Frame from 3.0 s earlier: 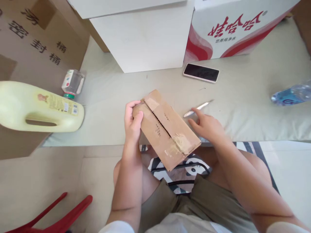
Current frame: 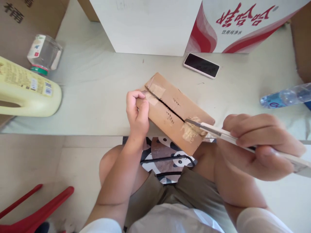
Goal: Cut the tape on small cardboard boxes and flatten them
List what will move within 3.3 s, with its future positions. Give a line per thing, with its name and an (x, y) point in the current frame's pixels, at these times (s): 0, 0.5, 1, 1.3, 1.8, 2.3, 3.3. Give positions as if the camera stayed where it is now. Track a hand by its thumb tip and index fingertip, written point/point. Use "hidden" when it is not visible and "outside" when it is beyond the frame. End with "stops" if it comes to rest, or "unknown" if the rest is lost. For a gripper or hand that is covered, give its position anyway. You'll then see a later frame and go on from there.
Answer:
small taped cardboard box: (175, 113) (177, 113) (185, 124) (183, 124) stops
white utility knife: (238, 141) (218, 125) (203, 113) (199, 118) (209, 129) (210, 126) (212, 120)
left hand: (145, 99)/(144, 101) (145, 99)/(143, 101) (163, 108)/(159, 104) (163, 108)/(160, 105) (162, 108)/(158, 102) (164, 109)/(157, 99) (163, 109)/(155, 100)

